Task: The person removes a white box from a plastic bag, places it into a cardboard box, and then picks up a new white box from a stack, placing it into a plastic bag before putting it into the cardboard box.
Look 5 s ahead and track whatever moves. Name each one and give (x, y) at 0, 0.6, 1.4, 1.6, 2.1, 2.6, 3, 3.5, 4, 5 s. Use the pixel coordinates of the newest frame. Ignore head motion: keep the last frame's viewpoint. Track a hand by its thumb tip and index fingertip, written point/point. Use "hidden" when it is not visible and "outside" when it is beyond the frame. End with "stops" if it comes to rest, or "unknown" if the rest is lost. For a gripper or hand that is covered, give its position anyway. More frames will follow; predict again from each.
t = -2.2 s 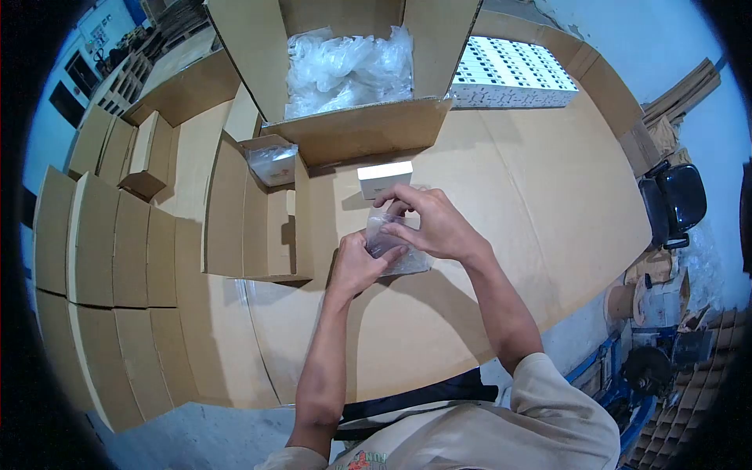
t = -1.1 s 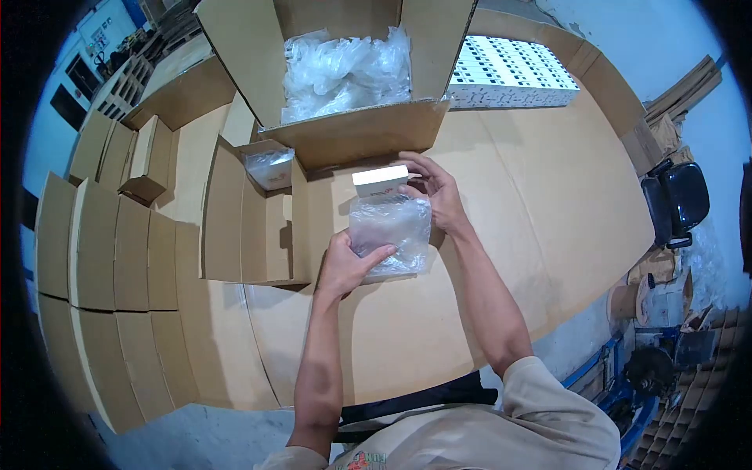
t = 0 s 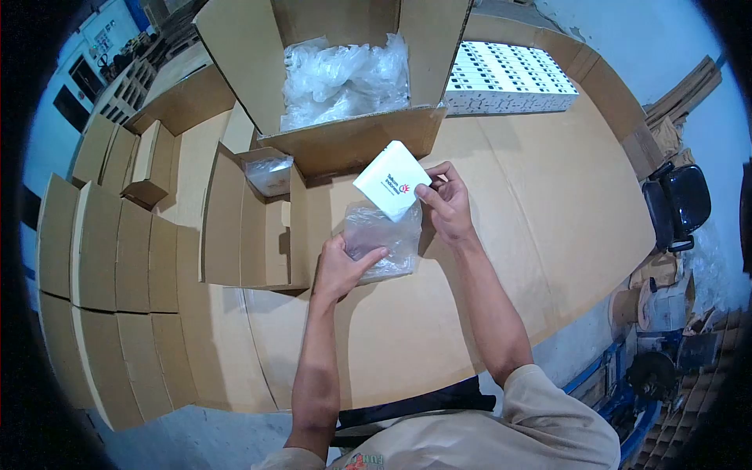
small white box with logo: (392, 181) (393, 197) (381, 204) (375, 201) (379, 206) (380, 233) (382, 240) (375, 233) stops
clear plastic bag: (383, 241) (380, 245) (374, 246) (371, 243) (380, 249) (380, 238) (379, 233) (375, 227) stops
left hand: (386, 254)/(376, 236) (383, 251)/(373, 232) (357, 220)/(356, 215) (353, 216)/(353, 212) (343, 216)/(354, 215) (344, 215)/(353, 213) (340, 215)/(359, 212) (329, 216)/(346, 209) (361, 226)/(360, 214) (355, 215)/(347, 227)
right hand: (417, 187)/(425, 175) (416, 189)/(420, 174) (400, 198)/(404, 180) (395, 223)/(400, 178) (393, 227)/(403, 178) (397, 222)/(398, 207) (401, 221)/(400, 217) (403, 204)/(418, 165) (393, 227)/(388, 209) (407, 215)/(405, 207)

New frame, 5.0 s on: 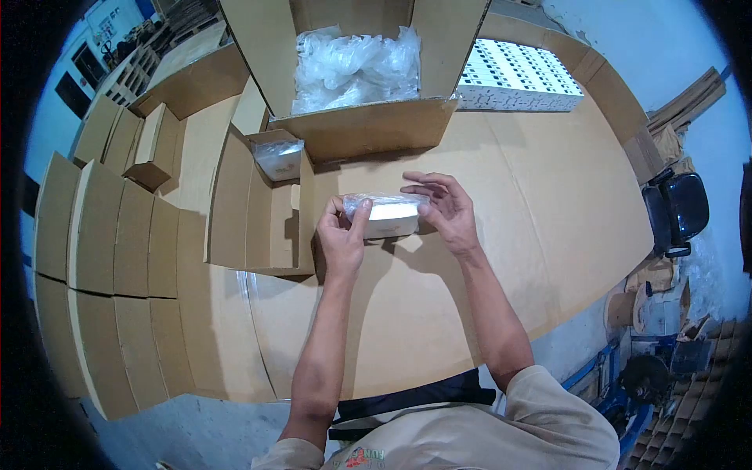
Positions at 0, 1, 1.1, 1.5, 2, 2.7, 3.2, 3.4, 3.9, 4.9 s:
small white box with logo: (389, 219) (391, 219) (393, 212) (396, 212) (396, 218) (396, 218) (382, 192) (344, 157) (274, 153) (276, 170)
clear plastic bag: (385, 214) (384, 215) (388, 207) (389, 206) (393, 217) (394, 217) (377, 190) (337, 156) (268, 152) (272, 162)
left hand: (366, 201)/(357, 212) (368, 202)/(352, 201) (369, 206)/(346, 203) (393, 220)/(395, 202) (386, 220)/(377, 205) (386, 226)/(366, 200) (388, 300)/(367, 261) (392, 318)/(369, 277) (388, 329)/(364, 290) (387, 328)/(362, 290)
right hand: (420, 202)/(417, 194) (404, 223)/(403, 205) (405, 214)/(408, 198) (408, 217)/(407, 199) (415, 222)/(412, 203) (417, 223)/(412, 188) (408, 201)/(408, 175) (373, 172)/(373, 148) (300, 154)/(287, 141) (301, 165)/(287, 160)

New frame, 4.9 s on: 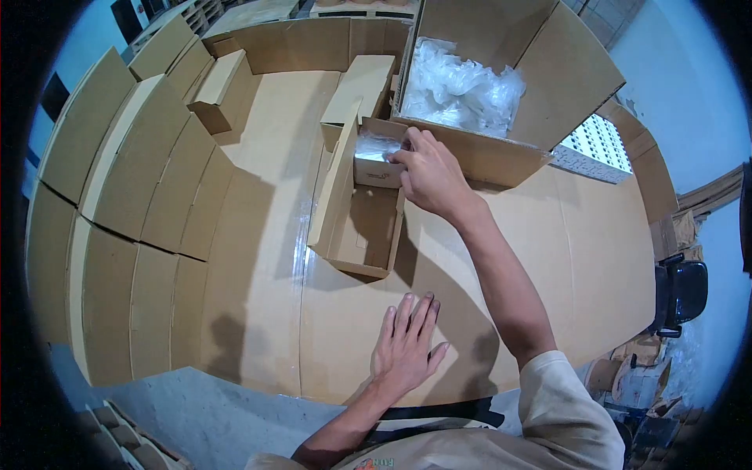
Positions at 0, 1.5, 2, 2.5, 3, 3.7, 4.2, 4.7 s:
small white box with logo: hidden hidden (545, 146) (545, 146) (549, 167) (520, 217) (485, 203) (480, 211)
left hand: (446, 345)/(433, 305) (481, 232)/(480, 199) unknown
right hand: (412, 170)/(396, 160) (581, 181)/(600, 152) (544, 159)/(551, 130) (547, 163)/(547, 141) (553, 179)/(559, 162) (525, 226)/(532, 207) (500, 227)/(506, 213) (495, 228)/(510, 212)

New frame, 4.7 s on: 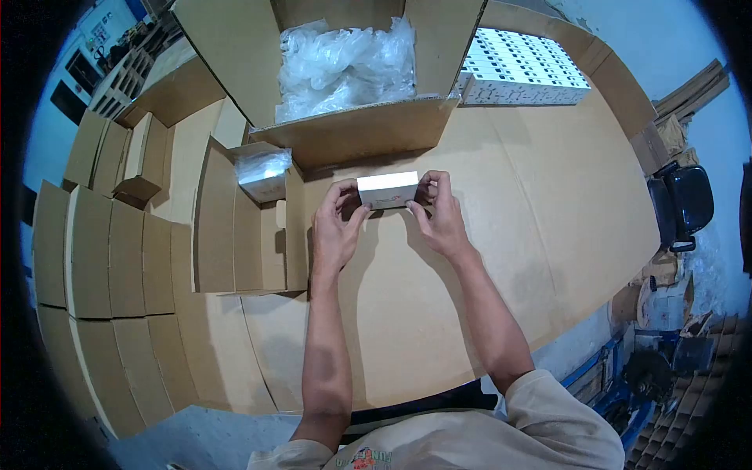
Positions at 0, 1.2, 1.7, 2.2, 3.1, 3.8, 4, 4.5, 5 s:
clear plastic bag: hidden hidden hidden hidden hidden (352, 39) (356, 32) outside (367, 137)
left hand: (366, 209)/(358, 185) (346, 162)/(343, 153) (393, 52)/(391, 40) (392, 65)/(394, 50) (385, 44)/(378, 38) (353, 43)/(341, 21) (357, 32)/(341, 20) outside (335, 152)/(319, 130)
right hand: (413, 203)/(424, 180) (426, 211)/(430, 165) (427, 211)/(431, 166) (427, 211)/(428, 167) (427, 211)/(425, 167) (428, 212)/(425, 168) (427, 213)/(424, 168) (429, 212)/(429, 172) (438, 242)/(442, 206)

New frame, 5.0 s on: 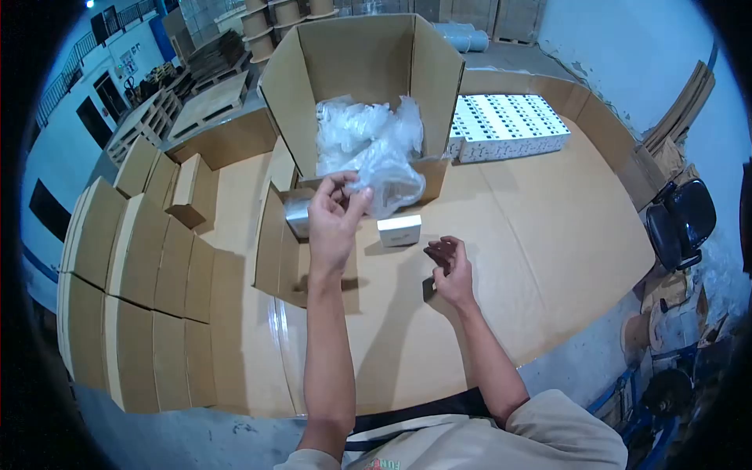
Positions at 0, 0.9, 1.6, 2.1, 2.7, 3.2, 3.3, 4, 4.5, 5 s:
clear plastic bag: (387, 182) (417, 278) (414, 290) (407, 285) (404, 288) (405, 285) (405, 285) (403, 267) (404, 269) (398, 273)
left hand: (368, 190)/(358, 178) (398, 273)/(396, 267) (400, 277)/(399, 280) (396, 275)/(384, 265) (388, 264)/(389, 264) (392, 265)/(387, 273) (387, 265)/(387, 269) (390, 270)/(388, 275) (388, 273)/(383, 262) (374, 254)/(372, 256)
right hand: (440, 268)/(441, 239) (424, 258)/(426, 266) (411, 270)/(417, 274) (412, 274)/(421, 277) (409, 276)/(412, 271) (418, 269)/(419, 270) (419, 266)/(419, 268) (417, 263)/(419, 257) (424, 264)/(426, 268) (421, 266)/(423, 270)

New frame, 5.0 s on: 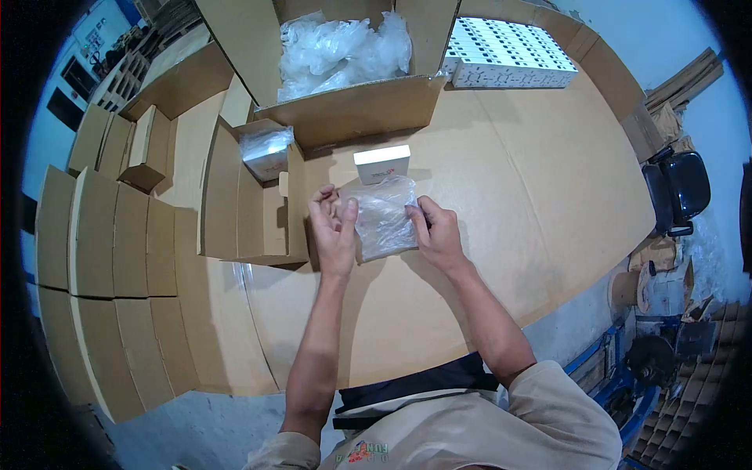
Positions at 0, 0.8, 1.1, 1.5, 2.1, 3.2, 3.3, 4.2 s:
clear plastic bag: (382, 219) (390, 225) (396, 228) (394, 232) (393, 235) (389, 218) (391, 219) (388, 213)
left hand: (350, 196)/(348, 198) (356, 202)/(364, 214) (395, 219)/(375, 208) (396, 221)/(377, 208) (396, 226)/(378, 212) (400, 231)/(383, 218) (399, 231)/(383, 217) (396, 225)/(381, 211)
right hand: (411, 209)/(413, 214) (424, 194)/(419, 208) (441, 185)/(430, 195) (406, 215)/(407, 200) (402, 219)/(397, 206) (398, 167)/(396, 169) (425, 140)/(416, 141) (409, 161)/(411, 139)

